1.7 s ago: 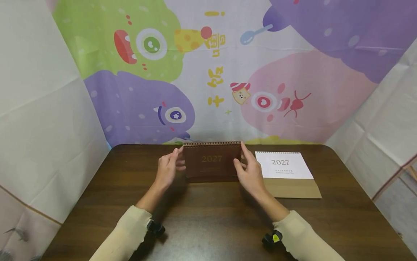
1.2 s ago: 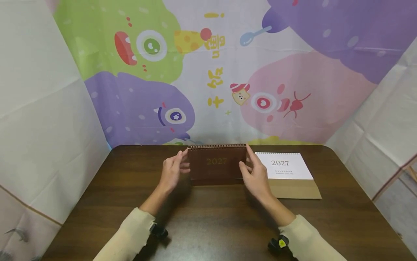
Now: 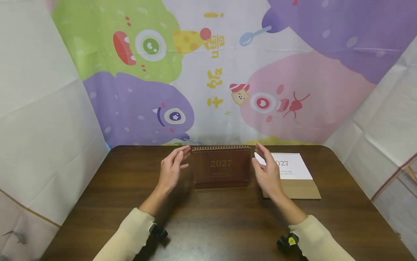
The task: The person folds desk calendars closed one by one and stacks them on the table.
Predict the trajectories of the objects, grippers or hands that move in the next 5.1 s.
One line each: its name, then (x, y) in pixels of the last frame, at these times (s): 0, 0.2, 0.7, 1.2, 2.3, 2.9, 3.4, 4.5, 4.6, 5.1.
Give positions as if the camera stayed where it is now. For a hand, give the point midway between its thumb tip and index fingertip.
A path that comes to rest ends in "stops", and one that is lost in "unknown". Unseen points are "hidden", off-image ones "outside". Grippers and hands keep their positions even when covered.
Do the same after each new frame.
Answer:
brown 2027 desk calendar: (222, 167) (222, 167) (222, 166) (221, 166) (223, 167) (224, 169) (225, 181) (226, 187) stops
left hand: (186, 148) (188, 152) (192, 156) (193, 158) (194, 156) (195, 161) (197, 168) (199, 172) (199, 172) (197, 170)
right hand: (251, 149) (249, 151) (246, 154) (245, 155) (246, 153) (246, 155) (245, 158) (241, 164) stops

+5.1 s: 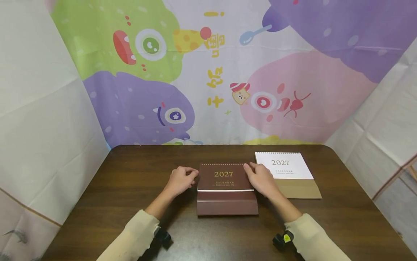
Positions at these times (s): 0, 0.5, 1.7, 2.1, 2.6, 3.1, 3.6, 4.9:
left hand: (197, 169) (205, 166) unknown
right hand: (243, 161) (233, 160) (220, 180) (220, 182) unknown

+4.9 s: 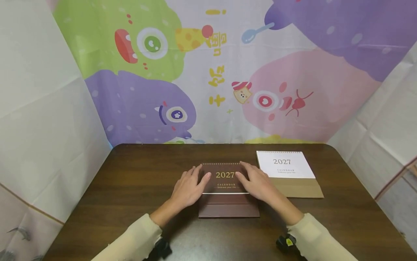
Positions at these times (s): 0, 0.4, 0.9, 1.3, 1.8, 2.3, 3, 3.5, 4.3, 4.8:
left hand: (204, 167) (204, 167) (204, 168) (203, 167) (204, 167) (204, 168) (203, 169) (205, 172) (206, 178) (209, 175)
right hand: (235, 165) (235, 166) (235, 168) (235, 169) (233, 171) (233, 173) (233, 168) (231, 172) (231, 174) (234, 170)

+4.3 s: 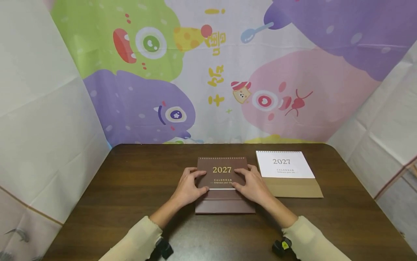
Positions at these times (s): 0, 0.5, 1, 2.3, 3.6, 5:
brown 2027 desk calendar: (224, 184) (228, 181) (237, 177) (261, 171) (283, 168) (286, 171)
left hand: (205, 178) (209, 175) (218, 171) (240, 164) (260, 159) (265, 163)
right hand: (231, 174) (234, 170) (242, 166) (263, 156) (285, 152) (289, 154)

